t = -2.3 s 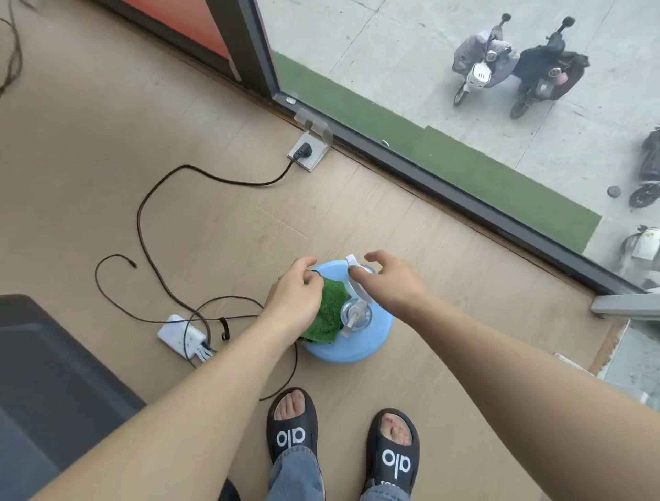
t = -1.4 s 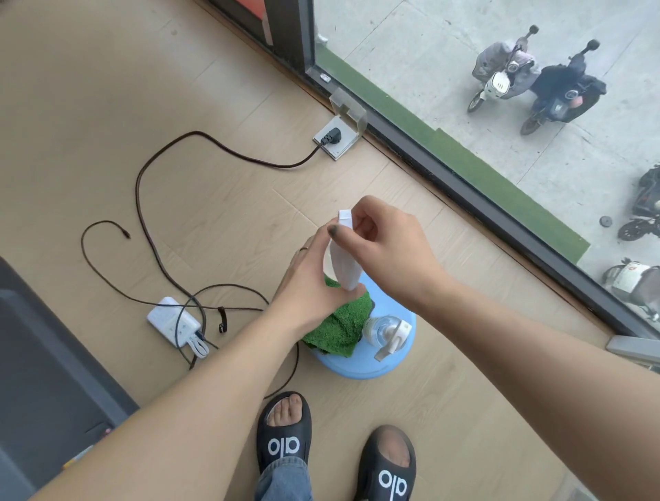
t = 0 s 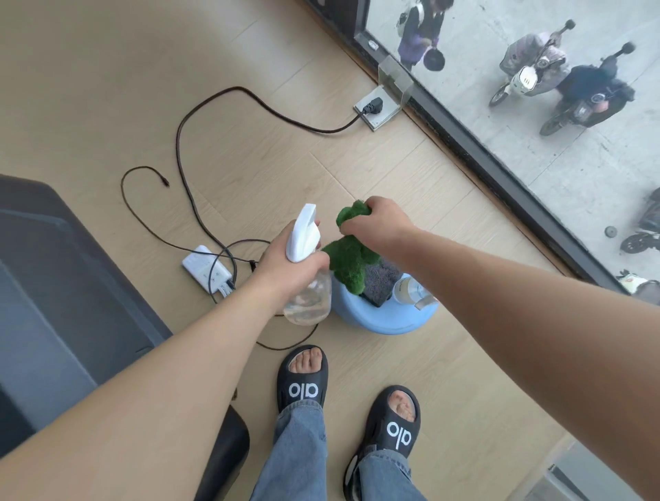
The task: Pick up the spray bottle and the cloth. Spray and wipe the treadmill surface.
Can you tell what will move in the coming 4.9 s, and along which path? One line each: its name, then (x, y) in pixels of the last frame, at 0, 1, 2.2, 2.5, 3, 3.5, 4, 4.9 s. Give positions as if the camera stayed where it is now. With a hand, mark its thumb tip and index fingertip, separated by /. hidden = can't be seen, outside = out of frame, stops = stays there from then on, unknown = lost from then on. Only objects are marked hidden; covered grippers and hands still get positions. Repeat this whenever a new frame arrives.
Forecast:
clear spray bottle with white trigger head: (306, 271) outside hidden hidden hidden hidden hidden outside
green cloth: (351, 251) (90, 465) hidden hidden hidden hidden outside outside
left hand: (324, 260)/(321, 231) outside unknown
right hand: (344, 226)/(354, 224) outside/(22, 265) unknown

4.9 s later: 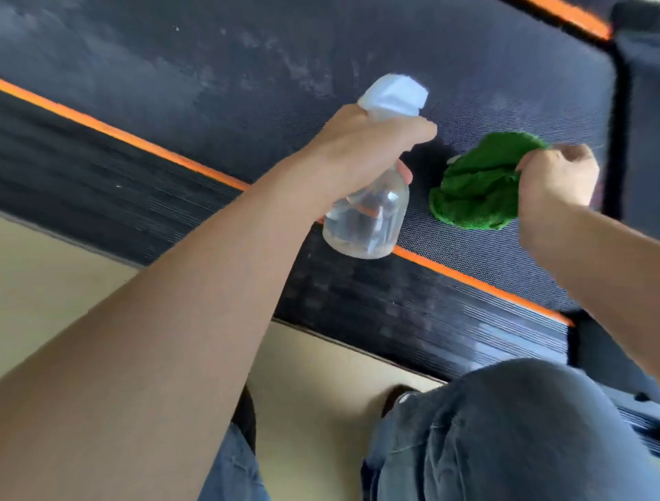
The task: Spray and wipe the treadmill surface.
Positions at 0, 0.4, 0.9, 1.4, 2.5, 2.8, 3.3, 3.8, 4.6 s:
clear spray bottle with white trigger head: (374, 174) (429, 177) (486, 213) (452, 228) (422, 208) (420, 212) (427, 206) (427, 199) (430, 207)
green cloth: (487, 181) (473, 179) (574, 217) (579, 205) (558, 204) (474, 234) (483, 224) (518, 175) (522, 189)
left hand: (428, 131)/(411, 147) (497, 159)/(474, 169) (563, 199)/(541, 196) (520, 217)/(495, 230) (498, 191)/(476, 196) (495, 196)/(474, 203) (502, 186)/(482, 191) (504, 176)/(482, 182) (506, 188)/(486, 187)
right hand: (530, 161)/(540, 145) (466, 172)/(497, 140) (568, 215)/(595, 194) (587, 201)/(591, 191) (571, 177)/(577, 185) (469, 220)/(477, 221) (476, 220)/(488, 217) (530, 149)/(525, 166) (518, 170)/(522, 182)

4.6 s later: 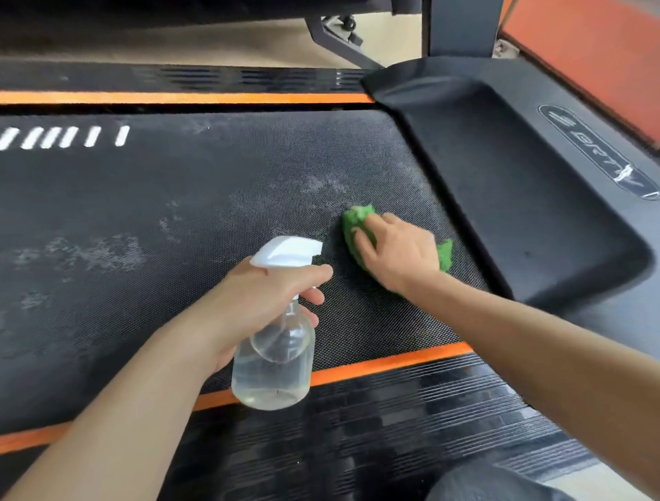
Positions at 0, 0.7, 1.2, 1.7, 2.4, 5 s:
clear spray bottle with white trigger head: (277, 327) (293, 331) (342, 323) (404, 301) (365, 331) (250, 331)
green cloth: (373, 242) (368, 311) (424, 298) (494, 213) (479, 264) (381, 275)
left hand: (334, 269)/(324, 273) (349, 267)/(341, 291) (403, 271)/(392, 278) (464, 271)/(446, 295) (429, 285)/(417, 289) (305, 269)/(300, 293)
right hand: (357, 230)/(371, 234) (341, 314)/(360, 305) (405, 283)/(420, 283) (503, 175)/(506, 187) (455, 258)/(469, 260) (350, 263)/(371, 281)

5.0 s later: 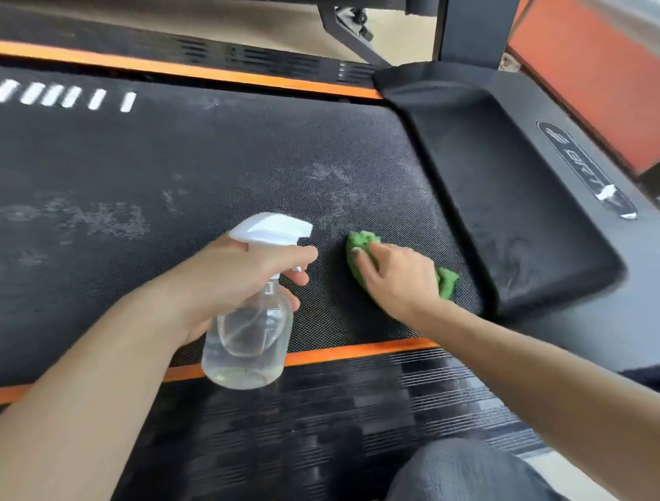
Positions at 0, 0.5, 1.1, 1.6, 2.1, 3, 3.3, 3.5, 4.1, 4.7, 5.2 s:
clear spray bottle with white trigger head: (254, 307) (238, 303) (229, 304) (225, 288) (242, 281) (213, 286) (207, 287) (202, 283) (206, 285) (215, 287) (166, 317)
green cloth: (379, 267) (357, 258) (331, 248) (331, 218) (370, 213) (298, 266) (300, 226) (292, 210) (300, 219) (309, 224) (311, 236)
left hand: (313, 252)/(303, 275) (297, 248)/(289, 270) (288, 246)/(280, 262) (280, 233)/(273, 239) (282, 226)/(276, 253) (255, 228)/(246, 247) (250, 229)/(242, 255) (243, 223)/(236, 250) (251, 226)/(242, 244) (262, 229)/(253, 237) (246, 271)/(238, 269)

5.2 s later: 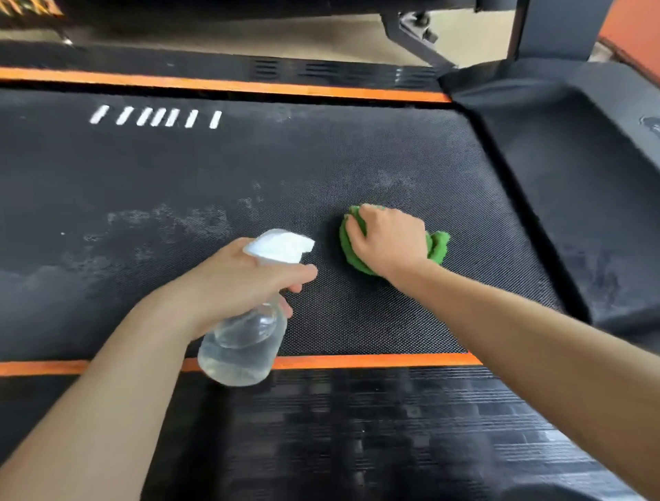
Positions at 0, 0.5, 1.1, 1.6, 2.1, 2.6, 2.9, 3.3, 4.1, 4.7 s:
clear spray bottle with white trigger head: (253, 313) (221, 371) (158, 333) (159, 317) (144, 315) (151, 305) (144, 310) (163, 304) (143, 295) (225, 304)
green cloth: (377, 243) (454, 239) (284, 319) (374, 331) (280, 325) (252, 296) (353, 323) (302, 230) (236, 319) (364, 307)
left hand: (323, 275)/(314, 272) (302, 363)/(277, 367) (246, 281)/(227, 312) (220, 260)/(214, 287) (213, 257)/(207, 282) (208, 248)/(199, 262) (205, 251)/(193, 278) (220, 248)/(201, 265) (211, 234)/(190, 261) (298, 263)/(271, 287)
right hand: (350, 216)/(369, 230) (444, 198)/(452, 212) (262, 334)/(283, 326) (367, 336)/(396, 331) (272, 344)/(304, 332) (187, 283)/(216, 285) (340, 321)/(370, 318) (275, 210)/(296, 220) (193, 333)/(222, 322) (337, 319)/(362, 317)

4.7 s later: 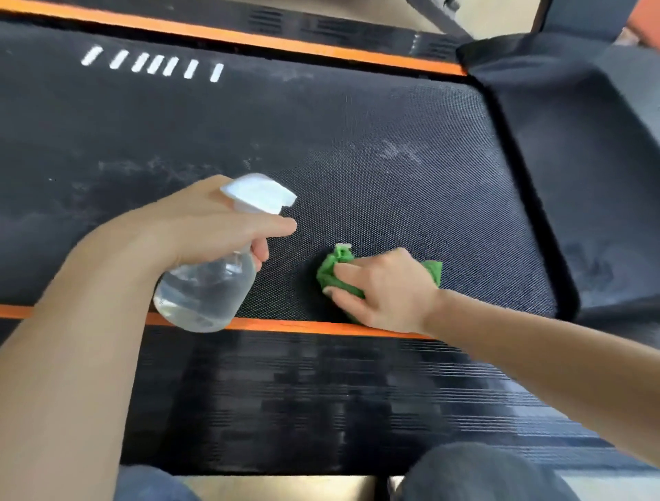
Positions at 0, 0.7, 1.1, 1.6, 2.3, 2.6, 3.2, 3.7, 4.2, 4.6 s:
clear spray bottle with white trigger head: (219, 261) (251, 268) (190, 272) (158, 273) (182, 245) (161, 236) (134, 226) (120, 220) (119, 229) (104, 232)
green cloth: (359, 277) (446, 264) (379, 290) (275, 280) (321, 255) (268, 211) (262, 164) (224, 197) (210, 123) (240, 241)
left hand: (295, 226)/(266, 248) (329, 234)/(298, 259) (272, 224)/(242, 263) (231, 216)/(209, 243) (229, 190)/(215, 214) (196, 177)/(187, 204) (161, 161)/(158, 191) (147, 148)/(147, 177) (144, 158)/(140, 190) (129, 161)/(128, 193)
right hand: (331, 286)/(356, 287) (416, 256)/(438, 265) (369, 292)/(392, 294) (235, 290)/(266, 284) (302, 238)/(327, 239) (238, 194)/(262, 204) (240, 144)/(265, 152) (226, 193)/(229, 176) (208, 126)/(214, 115) (175, 270)/(187, 263)

